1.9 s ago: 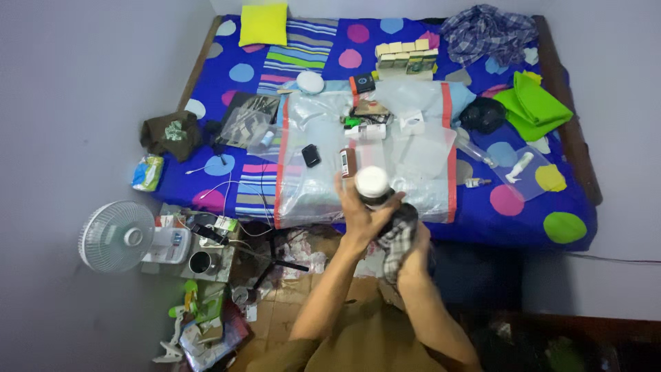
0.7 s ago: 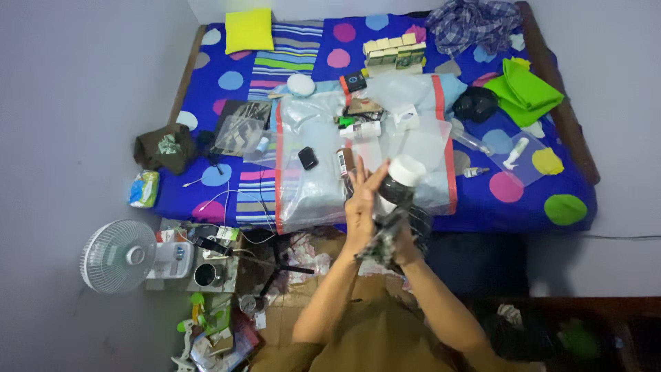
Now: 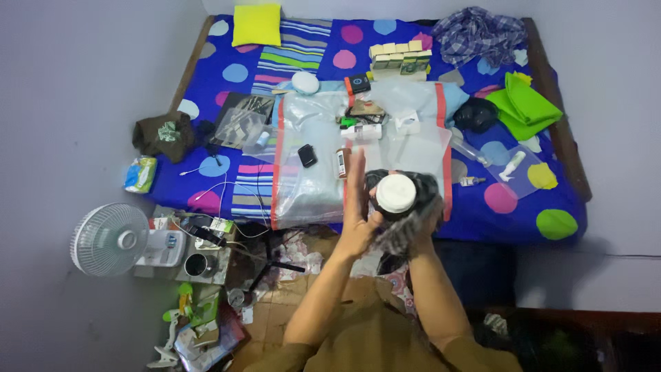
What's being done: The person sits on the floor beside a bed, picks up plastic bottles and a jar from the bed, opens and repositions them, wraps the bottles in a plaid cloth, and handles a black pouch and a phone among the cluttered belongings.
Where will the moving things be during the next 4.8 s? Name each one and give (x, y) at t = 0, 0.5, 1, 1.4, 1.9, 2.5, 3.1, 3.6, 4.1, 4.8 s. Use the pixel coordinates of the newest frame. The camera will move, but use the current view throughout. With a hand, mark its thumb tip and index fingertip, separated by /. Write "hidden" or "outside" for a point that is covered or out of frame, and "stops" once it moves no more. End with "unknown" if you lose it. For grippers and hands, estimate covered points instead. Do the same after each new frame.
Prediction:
dark bottle with white cap: (395, 198) (396, 190) (385, 182) (382, 187) (390, 189) (377, 197) (403, 201) (390, 190) (416, 204) (412, 206)
black plaid cloth: (411, 215) (406, 247) (403, 231) (408, 216) (411, 228) (397, 245) (426, 219) (407, 226) (418, 235) (395, 229)
left hand: (382, 215)/(360, 158) (401, 209)/(385, 172) (389, 200)/(380, 172) (367, 187)/(383, 171) (376, 198)/(376, 166) (400, 208)/(370, 178) (413, 218)/(387, 184) (370, 202)/(386, 172) (403, 222)/(362, 161) (398, 215)/(374, 197)
right hand: (417, 178)/(401, 171) (394, 206)/(384, 195) (390, 191)/(388, 184) (393, 186)/(402, 173) (389, 197)/(391, 187) (378, 202)/(369, 192) (414, 184)/(410, 172) (393, 199)/(403, 183) (399, 201)/(405, 182) (407, 226)/(407, 189)

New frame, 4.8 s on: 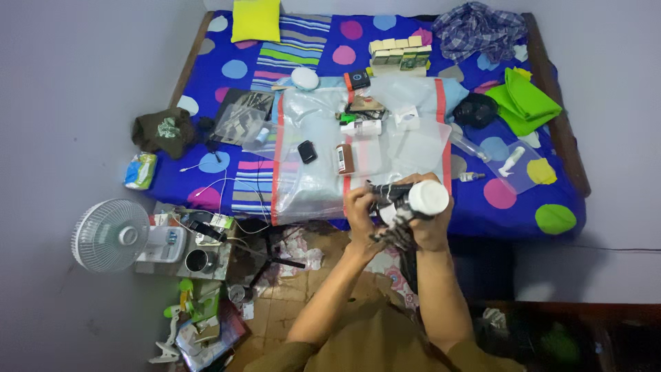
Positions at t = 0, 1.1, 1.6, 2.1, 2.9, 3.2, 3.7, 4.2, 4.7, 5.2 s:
dark bottle with white cap: (415, 203) (353, 194) (386, 184) (378, 220) (386, 213) (382, 186) (376, 196) (366, 188) (392, 188) (370, 186)
black plaid cloth: (398, 225) (403, 209) (411, 220) (383, 208) (401, 197) (384, 218) (383, 217) (406, 224) (390, 205) (372, 222)
left hand: (401, 212)/(376, 193) (343, 199)/(366, 177) (395, 202)/(373, 171) (383, 245)/(391, 211) (394, 229)/(386, 187) (385, 196)/(346, 175) (395, 202)/(377, 175) (370, 193)/(361, 174) (385, 192)/(383, 162) (368, 197)/(358, 162)
right hand: (410, 222)/(410, 185) (363, 211)/(372, 178) (429, 204)/(425, 203) (377, 237)/(375, 223) (405, 190)/(401, 181) (388, 194)/(382, 186) (400, 186)/(370, 177) (382, 203)/(388, 182) (407, 198)/(400, 184) (389, 192)/(386, 181)

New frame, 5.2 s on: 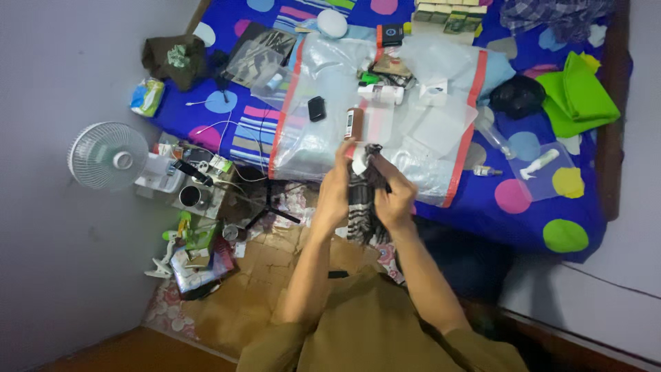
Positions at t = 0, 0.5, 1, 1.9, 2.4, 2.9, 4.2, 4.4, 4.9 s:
dark bottle with white cap: (360, 165) (292, 158) (241, 140) (190, 107) (274, 102) (358, 120) (379, 132) (387, 126) (387, 126)
black plaid cloth: (366, 198) (348, 189) (303, 166) (252, 102) (251, 110) stops
left hand: (356, 177)/(353, 136) (309, 161)/(281, 133) (233, 134)/(227, 121) (190, 100)/(160, 93) (247, 116)/(236, 88) (279, 115)/(281, 105) (263, 92)/(263, 86) (257, 100)/(257, 94) (228, 142)/(246, 125)
right hand: (381, 175)/(381, 163) (322, 156)/(309, 150) (245, 153)/(241, 135) (202, 59)/(196, 49) (258, 123)/(267, 103) (344, 127)/(355, 120) (368, 137)/(382, 125) (346, 137)/(353, 125) (213, 159)/(208, 125)

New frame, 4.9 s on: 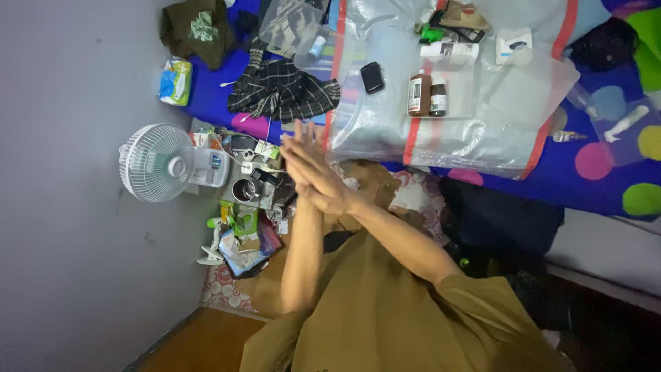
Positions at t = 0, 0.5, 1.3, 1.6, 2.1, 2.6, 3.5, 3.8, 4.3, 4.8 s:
small black pouch: (372, 77) (367, 64) (279, 87) (245, 108) (245, 118) (256, 120) (280, 98) (333, 69) (362, 48) (364, 69)
spray bottle with blue label: (317, 46) (317, 46) (317, 46) (317, 46) (317, 46) (317, 46) (319, 42) (334, 45) (333, 35) (262, 106)
left hand: (283, 145)/(296, 119) (262, 76)/(263, 62) (274, 70)/(255, 77) (238, 99)/(226, 105) (235, 109)/(229, 111) (250, 113)/(239, 116) (289, 93)/(257, 91) (332, 58)/(310, 55) (315, 70)/(306, 76) (255, 97)/(255, 100)
right hand: (293, 189)/(281, 150) (363, 78)/(372, 74) (287, 95)/(291, 82) (293, 73)/(295, 62) (323, 81)/(324, 75) (326, 81)/(332, 53) (314, 42)/(323, 36) (341, 47)/(335, 58) (330, 34)/(338, 23) (321, 84)/(325, 82)

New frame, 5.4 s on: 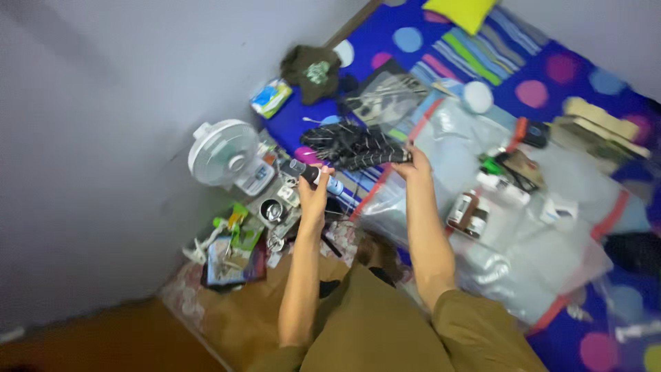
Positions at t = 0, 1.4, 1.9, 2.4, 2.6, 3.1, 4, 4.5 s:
black plaid cloth: (353, 145) outside outside outside outside outside (503, 352) (560, 360)
spray bottle with blue label: (320, 179) outside outside (533, 361) (527, 357) (500, 358) (499, 334) (546, 338)
left hand: (324, 168)/(323, 166) outside outside outside (535, 369)/(546, 347) (492, 367)/(520, 355) (512, 360)/(507, 343) (518, 350)/(539, 335)
right hand: (409, 135)/(408, 131) outside outside/(537, 364) outside/(527, 344) (501, 370)/(528, 352) (469, 348)/(493, 340) (508, 367)/(522, 358) outside/(545, 368)

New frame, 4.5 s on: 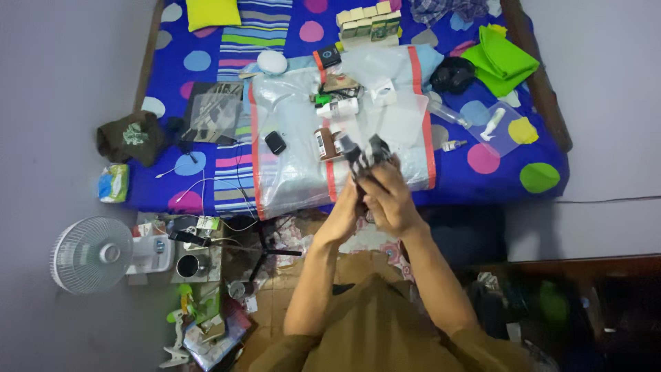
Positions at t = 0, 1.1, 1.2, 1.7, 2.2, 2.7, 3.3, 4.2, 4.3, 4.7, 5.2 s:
black plaid cloth: (374, 163) (369, 205) (370, 203) (395, 170) (376, 187) (399, 198) (403, 180) (376, 222) (381, 223) (412, 219) (424, 188)
spray bottle with blue label: (354, 158) (334, 186) (344, 190) (382, 173) (356, 157) (373, 177) (345, 180) (358, 169) (358, 166) (376, 173) (400, 182)
left hand: (353, 182)/(368, 164) (330, 202)/(335, 184) (336, 203)/(341, 186) (375, 180)/(371, 163) (361, 167)/(348, 150) (384, 188)/(362, 173) (315, 158)/(354, 176) (355, 138)/(366, 162) (348, 137)/(361, 155) (373, 146)/(381, 168) (399, 182)/(391, 190)
right hand: (365, 192)/(359, 174) (339, 168)/(348, 171) (348, 166)/(364, 178) (413, 153)/(410, 138) (378, 169)/(377, 172) (387, 150)/(396, 162) (402, 165)/(412, 161) (361, 204)/(368, 199) (366, 203)/(372, 196) (406, 192)/(419, 181) (418, 169)/(423, 165)

